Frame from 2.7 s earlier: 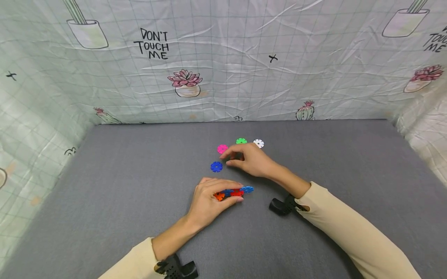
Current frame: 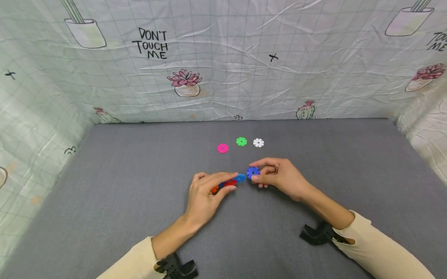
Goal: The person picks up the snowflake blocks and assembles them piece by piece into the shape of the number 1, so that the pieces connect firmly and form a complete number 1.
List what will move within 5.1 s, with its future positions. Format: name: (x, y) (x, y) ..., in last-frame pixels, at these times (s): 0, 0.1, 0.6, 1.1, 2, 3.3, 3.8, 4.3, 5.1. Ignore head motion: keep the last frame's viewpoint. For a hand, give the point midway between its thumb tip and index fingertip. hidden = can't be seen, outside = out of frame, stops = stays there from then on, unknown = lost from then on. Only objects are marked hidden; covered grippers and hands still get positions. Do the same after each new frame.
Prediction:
multicolored chain of snowflake blocks: (223, 185) (223, 185) (224, 188) (223, 190) (224, 185) (215, 187) stops
dark blue snowflake block: (253, 173) (252, 174) (251, 179) (251, 182) (247, 178) (239, 187) stops
right hand: (249, 173) (249, 175) (249, 181) (249, 185) (247, 177) (243, 186) (243, 188) (250, 175) (259, 138)

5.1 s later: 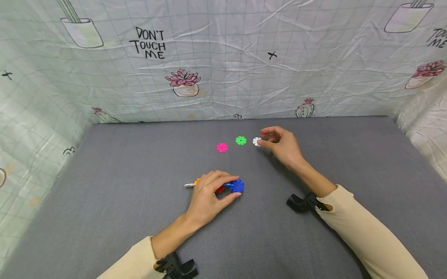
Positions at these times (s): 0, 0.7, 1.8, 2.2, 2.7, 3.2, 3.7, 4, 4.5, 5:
white snowflake block: (257, 141) (258, 142) (258, 154) (259, 164) (251, 180) (250, 182) (248, 184) stops
right hand: (258, 137) (256, 139) (257, 153) (258, 163) (251, 180) (250, 182) (248, 185) stops

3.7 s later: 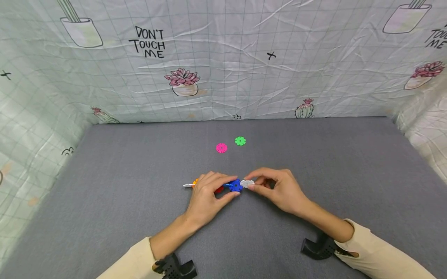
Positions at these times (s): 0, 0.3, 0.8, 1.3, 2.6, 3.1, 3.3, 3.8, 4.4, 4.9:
multicolored chain of snowflake blocks: (211, 186) (211, 186) (211, 186) (211, 186) (201, 185) stops

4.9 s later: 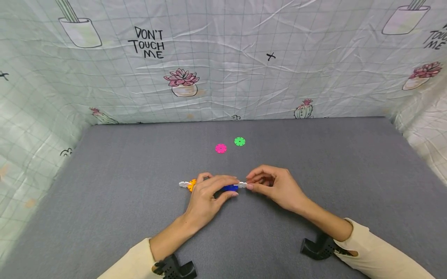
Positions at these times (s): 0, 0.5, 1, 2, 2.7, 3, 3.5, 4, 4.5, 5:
pink snowflake block: (221, 148) (221, 148) (221, 148) (225, 153) (233, 155) (242, 160) (251, 173) (254, 183) (252, 185) (251, 187)
right hand: (247, 183) (244, 160) (226, 149) (220, 153) (228, 156) (238, 159) (249, 170) (252, 181) (250, 184) (248, 185)

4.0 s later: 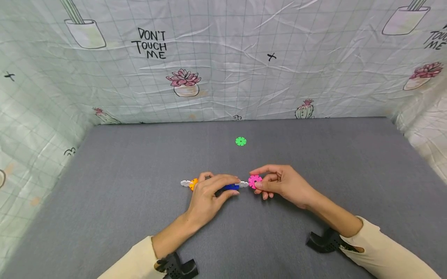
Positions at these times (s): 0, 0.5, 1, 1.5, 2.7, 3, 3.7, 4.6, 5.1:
dark blue snowflake block: (232, 187) (232, 187) (232, 188) (231, 190) (227, 186) (225, 188) (223, 191) stops
white snowflake block: (243, 184) (242, 185) (242, 186) (242, 187) (237, 184) (234, 185) (231, 188) stops
pink snowflake block: (255, 181) (253, 184) (252, 186) (251, 187) (246, 185) (244, 186) (241, 189) stops
right hand: (253, 180) (251, 183) (249, 184) (247, 185) (247, 181) (246, 183) (245, 187) (249, 158) (243, 140)

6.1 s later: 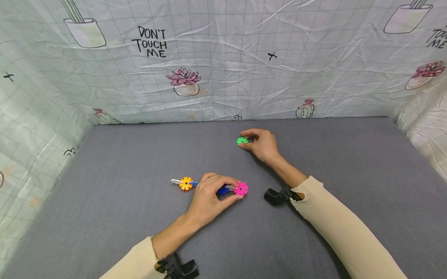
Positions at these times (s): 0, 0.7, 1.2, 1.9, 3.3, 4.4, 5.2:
green snowflake block: (242, 141) (245, 140) (249, 154) (256, 172) (251, 188) (249, 186) (250, 183)
left hand: (239, 192) (239, 192) (239, 192) (239, 191) (238, 192) (238, 190) (209, 173)
right hand: (239, 139) (240, 139) (245, 153) (253, 171) (249, 192) (246, 190) (247, 186)

